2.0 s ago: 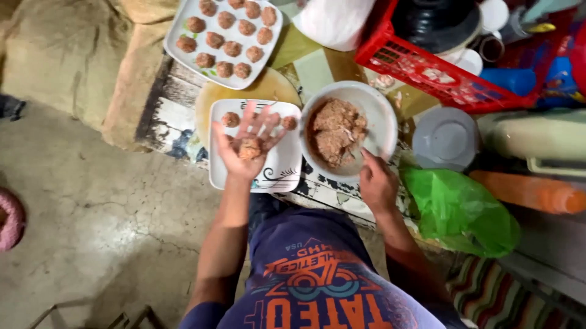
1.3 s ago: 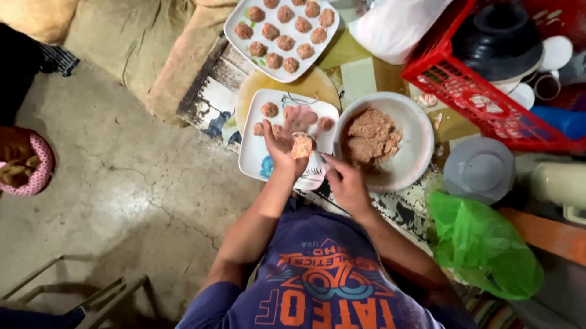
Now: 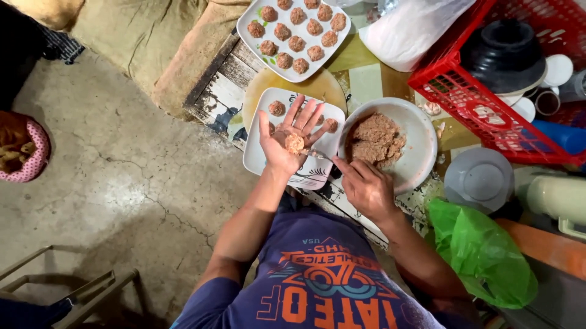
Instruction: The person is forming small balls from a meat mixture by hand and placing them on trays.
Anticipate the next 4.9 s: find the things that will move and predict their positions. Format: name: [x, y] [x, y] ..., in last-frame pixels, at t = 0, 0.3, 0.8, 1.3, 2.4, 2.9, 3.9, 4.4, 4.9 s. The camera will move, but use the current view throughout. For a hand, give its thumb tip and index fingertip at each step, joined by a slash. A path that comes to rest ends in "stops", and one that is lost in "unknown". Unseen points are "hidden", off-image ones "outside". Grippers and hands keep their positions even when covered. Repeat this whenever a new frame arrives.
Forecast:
metal spoon: [317, 154] [314, 159] [395, 132] [403, 141] [327, 152] [332, 137] [397, 130] [391, 160] [391, 153]
raw meatball: [294, 143] [297, 145] [284, 137] [286, 139] [309, 153] [321, 137] stops
left hand: [258, 113]/[301, 97] [260, 116]/[303, 101] [248, 111]/[281, 100] [253, 114]/[287, 100] [275, 111]/[321, 100] [228, 135]/[252, 121] [241, 145]/[254, 141] [322, 153]/[337, 158] [306, 148]/[323, 153]
right hand: [348, 169]/[336, 161] [346, 174]/[336, 168] [398, 153]/[400, 135] [411, 164]/[410, 153] [336, 165]/[328, 152] [338, 145]/[334, 140] [407, 152]/[402, 137] [399, 177]/[398, 179] [397, 169]/[399, 173]

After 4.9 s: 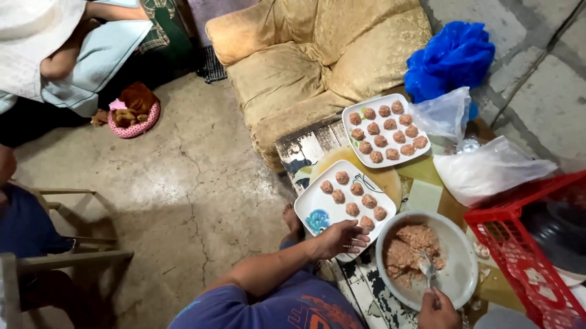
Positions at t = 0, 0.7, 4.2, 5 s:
metal spoon: [428, 270] [427, 270] [381, 249] [417, 287]
left hand: [357, 220]/[368, 233] [353, 221]/[365, 234] [12, 105]/outside [307, 233]/[311, 236]
right hand: [428, 288]/[428, 294] [429, 288]/[429, 293] [373, 283]/[373, 288] [411, 300]/[416, 296]

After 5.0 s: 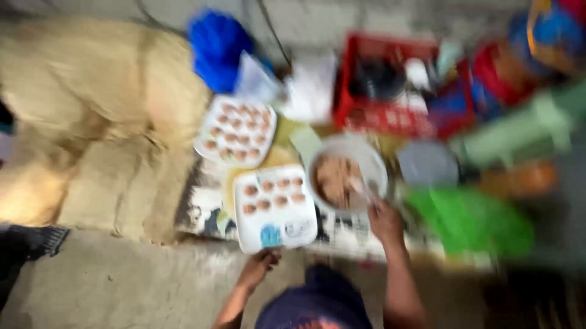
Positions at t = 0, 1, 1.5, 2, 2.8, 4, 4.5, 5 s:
metal spoon: [364, 192] [382, 177] [342, 176] [346, 192] [339, 189] [364, 167] [383, 176] [372, 169]
raw meatball: hidden hidden hidden [335, 188] [325, 181] [358, 154] stops
left hand: [274, 251]/[280, 248] [341, 201]/[343, 201] [327, 202]/[311, 187] [334, 201]/[318, 184] [299, 160]/[328, 145] [374, 158]/[336, 130] [364, 150]/[343, 139] [352, 163]/[351, 162]
right hand: [371, 203]/[371, 197] [394, 190]/[392, 185] [349, 187]/[341, 177] [353, 198]/[347, 195] [352, 197]/[346, 195] [373, 180]/[367, 174] [397, 195]/[391, 185] [386, 185]/[380, 174]

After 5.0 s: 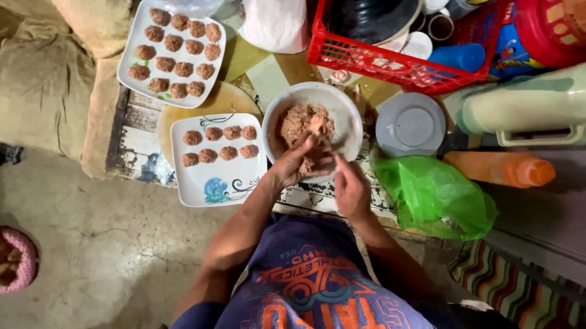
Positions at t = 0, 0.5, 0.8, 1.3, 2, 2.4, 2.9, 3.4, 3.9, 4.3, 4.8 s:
metal spoon: [328, 146] [318, 145] [295, 170] [280, 160] [282, 164] [271, 166] [263, 171] [239, 193] [195, 180] [223, 147] [316, 140]
raw meatball: [318, 124] [278, 160] [283, 157] [266, 153] [269, 160] [264, 155] [248, 171] [229, 189] [189, 176] stops
left hand: [305, 135]/[310, 125] [234, 131]/[287, 113] [233, 131]/[279, 118] [233, 123]/[271, 107] [230, 137]/[272, 118] [215, 140]/[240, 108] [187, 156]/[225, 122] [143, 223]/[151, 204] [146, 252]/[155, 233] [154, 220]/[164, 202] [279, 181]/[264, 161]
right hand: [339, 168]/[336, 154] [340, 161]/[328, 152] [312, 180]/[303, 172] [301, 182]/[291, 168] [304, 172]/[291, 160] [290, 179]/[283, 171] [283, 191]/[272, 178] [249, 198]/[246, 202] [208, 185]/[199, 177] [247, 162]/[237, 152] [317, 162]/[316, 138]

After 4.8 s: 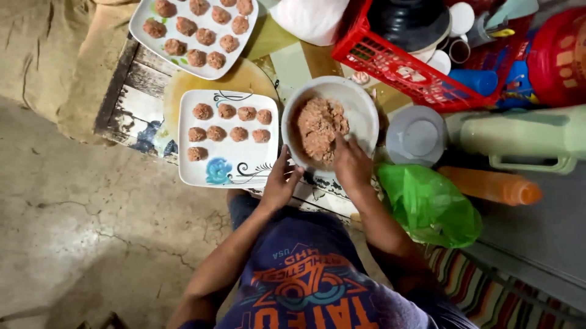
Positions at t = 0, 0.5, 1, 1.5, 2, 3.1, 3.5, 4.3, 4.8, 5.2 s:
metal spoon: [337, 135] [311, 143] [316, 130] [321, 146] [312, 158] [303, 156] [296, 168] [288, 163] [300, 162] [294, 170]
raw meatball: hidden hidden hidden [313, 147] [299, 151] [287, 146] [278, 157] [278, 154] [281, 153] [275, 167]
left hand: [300, 170]/[284, 148] [307, 176]/[288, 152] [295, 168]/[286, 147] [291, 140]/[280, 128] [267, 117]/[316, 107] [239, 126]/[279, 105] [237, 117]/[279, 99] [239, 124]/[284, 107] [233, 123]/[276, 98] [236, 123]/[286, 108]
right hand: [334, 158]/[337, 134] [318, 156]/[315, 149] [320, 148]/[318, 134] [340, 160]/[329, 150] [323, 178]/[316, 165] [319, 176]/[311, 159] [314, 182]/[303, 170] [316, 175]/[304, 162] [320, 173]/[311, 162] [315, 174]/[305, 167]

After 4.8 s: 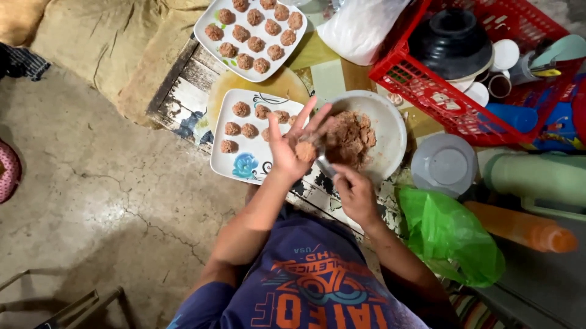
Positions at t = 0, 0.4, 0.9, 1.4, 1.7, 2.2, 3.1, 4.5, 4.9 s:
metal spoon: [322, 163] [315, 165] [318, 160] [318, 150] [299, 168] [256, 153] [355, 195] [348, 146] [345, 151]
raw meatball: [306, 151] [299, 159] [302, 153] [286, 149] [286, 157] [247, 147] stops
left hand: [268, 116]/[310, 100] [271, 115]/[318, 107] [263, 120]/[307, 99] [255, 115]/[297, 100] [228, 131]/[251, 116] [117, 189]/[140, 168] [177, 141]/[204, 140] [321, 123]/[323, 112] [320, 97]/[369, 103]
right hand: [340, 176]/[333, 164] [335, 173]/[326, 164] [328, 173]/[322, 163] [334, 164]/[327, 152] [314, 177]/[308, 170] [265, 163]/[261, 153] [346, 213]/[352, 207] [360, 169]/[357, 154] [347, 178]/[347, 166]

